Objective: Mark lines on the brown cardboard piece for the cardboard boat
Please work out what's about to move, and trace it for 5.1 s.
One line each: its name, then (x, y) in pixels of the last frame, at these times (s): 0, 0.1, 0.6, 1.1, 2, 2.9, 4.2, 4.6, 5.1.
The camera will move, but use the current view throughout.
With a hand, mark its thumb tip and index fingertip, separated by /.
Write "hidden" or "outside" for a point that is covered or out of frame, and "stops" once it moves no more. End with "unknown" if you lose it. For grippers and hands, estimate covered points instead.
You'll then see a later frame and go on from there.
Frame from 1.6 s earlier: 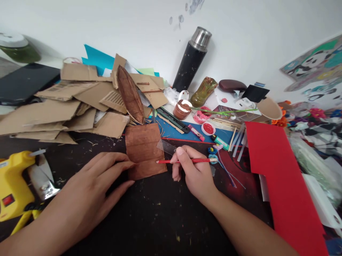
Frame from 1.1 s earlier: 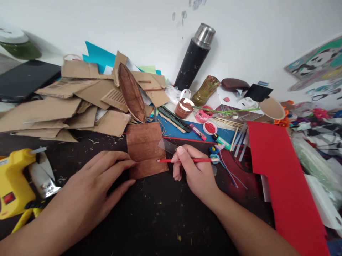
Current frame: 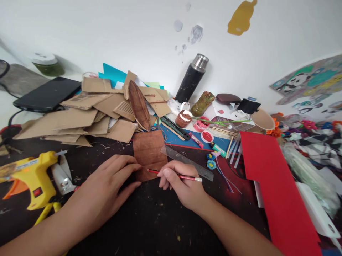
red pencil: (174, 175) (174, 173) (174, 173) (174, 173) (175, 174) (179, 172) (185, 170) (197, 162) (180, 160)
brown rectangular cardboard piece: (151, 155) (151, 155) (150, 156) (150, 155) (150, 155) (150, 156) (151, 155) (151, 157) (151, 166)
clear plastic ruler: (187, 162) (187, 162) (187, 162) (187, 162) (187, 162) (187, 162) (187, 162) (187, 162) (171, 161)
left hand: (140, 181)/(142, 171) (140, 180)/(142, 171) (139, 180)/(142, 171) (140, 181)/(141, 171) (141, 181)/(142, 171) (140, 180)/(142, 170) (139, 180)/(142, 171) (141, 181)/(142, 173) (141, 184)/(140, 183)
right hand: (163, 167)/(156, 180) (163, 165)/(157, 177) (163, 164)/(158, 177) (163, 165)/(158, 177) (165, 166)/(160, 181) (170, 161)/(164, 177) (177, 157)/(169, 171) (184, 152)/(179, 157) (166, 166)/(170, 155)

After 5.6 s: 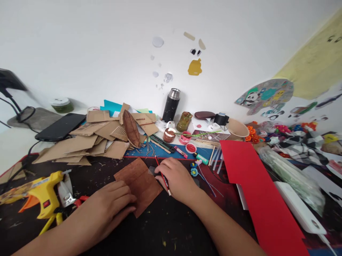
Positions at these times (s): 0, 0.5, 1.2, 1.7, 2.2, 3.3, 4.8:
red pencil: (162, 176) (165, 173) (167, 171) (167, 174) (167, 174) (170, 177) (189, 159)
brown rectangular cardboard piece: (138, 185) (137, 186) (136, 186) (135, 176) (136, 178) (144, 174) (141, 176)
clear plastic ruler: (153, 171) (157, 169) (159, 167) (158, 167) (158, 166) (162, 165) (184, 178)
right hand: (157, 175)/(156, 174) (158, 175)/(158, 170) (161, 173)/(160, 169) (162, 172)/(160, 170) (161, 172)/(160, 171) (165, 172)/(164, 170) (179, 152)/(174, 153)

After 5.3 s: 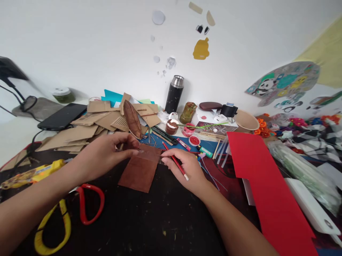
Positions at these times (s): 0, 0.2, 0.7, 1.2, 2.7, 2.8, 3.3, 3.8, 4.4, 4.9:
red pencil: (175, 161) (175, 160) (172, 164) (166, 168) (168, 178) (168, 178) (169, 180) stops
brown rectangular cardboard piece: (141, 168) (141, 168) (141, 168) (146, 160) stops
clear plastic ruler: (149, 155) (147, 154) (147, 178) (147, 171) (147, 174) (147, 174) (147, 176) stops
left hand: (139, 147)/(135, 148) (130, 162)/(129, 145) (127, 184)/(128, 175) (137, 177)/(136, 170) (112, 197)/(135, 184) (112, 197)/(135, 184) (110, 203)/(135, 187) (111, 202)/(137, 187) (121, 203)/(133, 195) (118, 203)/(132, 197)
right hand: (164, 158)/(160, 159) (165, 157)/(162, 161) (160, 162)/(159, 166) (155, 177)/(156, 168) (160, 174)/(158, 176) (161, 174)/(158, 176) (163, 176)/(158, 178) stops

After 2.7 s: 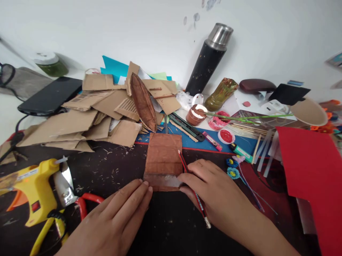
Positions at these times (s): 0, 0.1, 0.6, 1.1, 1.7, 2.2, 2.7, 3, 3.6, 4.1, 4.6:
red pencil: (193, 189) (194, 189) (194, 192) (195, 195) (195, 194) (195, 195) (194, 195) (194, 195) (194, 195) (194, 188) (199, 183)
left hand: (123, 213)/(151, 195) (122, 213)/(151, 195) (121, 217)/(150, 196) (122, 218)/(153, 198) (135, 219)/(148, 206) (130, 220)/(148, 208) (131, 220)/(147, 209) (133, 220)/(147, 210) (126, 220)/(147, 209) (129, 217)/(145, 203) (136, 214)/(150, 199)
right hand: (182, 183)/(180, 185) (183, 182)/(180, 185) (186, 185)/(180, 187) (185, 189)/(180, 191) (186, 187)/(181, 189) (185, 187)/(181, 189) (184, 187)/(180, 189) (184, 188)/(180, 189) (184, 187)/(180, 188) (183, 187)/(182, 185) (186, 185)/(187, 181)

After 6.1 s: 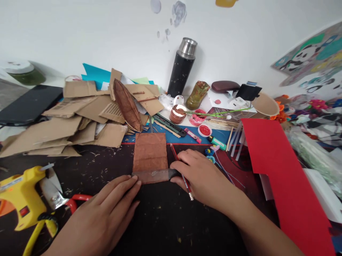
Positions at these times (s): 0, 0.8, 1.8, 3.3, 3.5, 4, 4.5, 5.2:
red pencil: (182, 172) (181, 171) (180, 170) (180, 172) (180, 172) (179, 172) (182, 171) (192, 160)
brown rectangular cardboard piece: (151, 158) (151, 157) (151, 158) (151, 157) (151, 158) (150, 158) (151, 158) (144, 154)
clear plastic ruler: (158, 175) (158, 175) (157, 176) (157, 176) (157, 176) (157, 176) (160, 174) (170, 159)
left hand: (130, 205)/(141, 188) (133, 202)/(142, 186) (135, 206)/(143, 186) (135, 206)/(143, 185) (135, 207)/(143, 186) (136, 206)/(144, 184) (132, 202)/(144, 182) (135, 182)/(139, 163)
right hand: (173, 177)/(173, 171) (174, 176)/(173, 172) (172, 176)/(173, 173) (172, 176)/(173, 173) (172, 176)/(174, 173) (171, 176)/(173, 174) (174, 174)/(176, 173) (184, 164)/(183, 160)

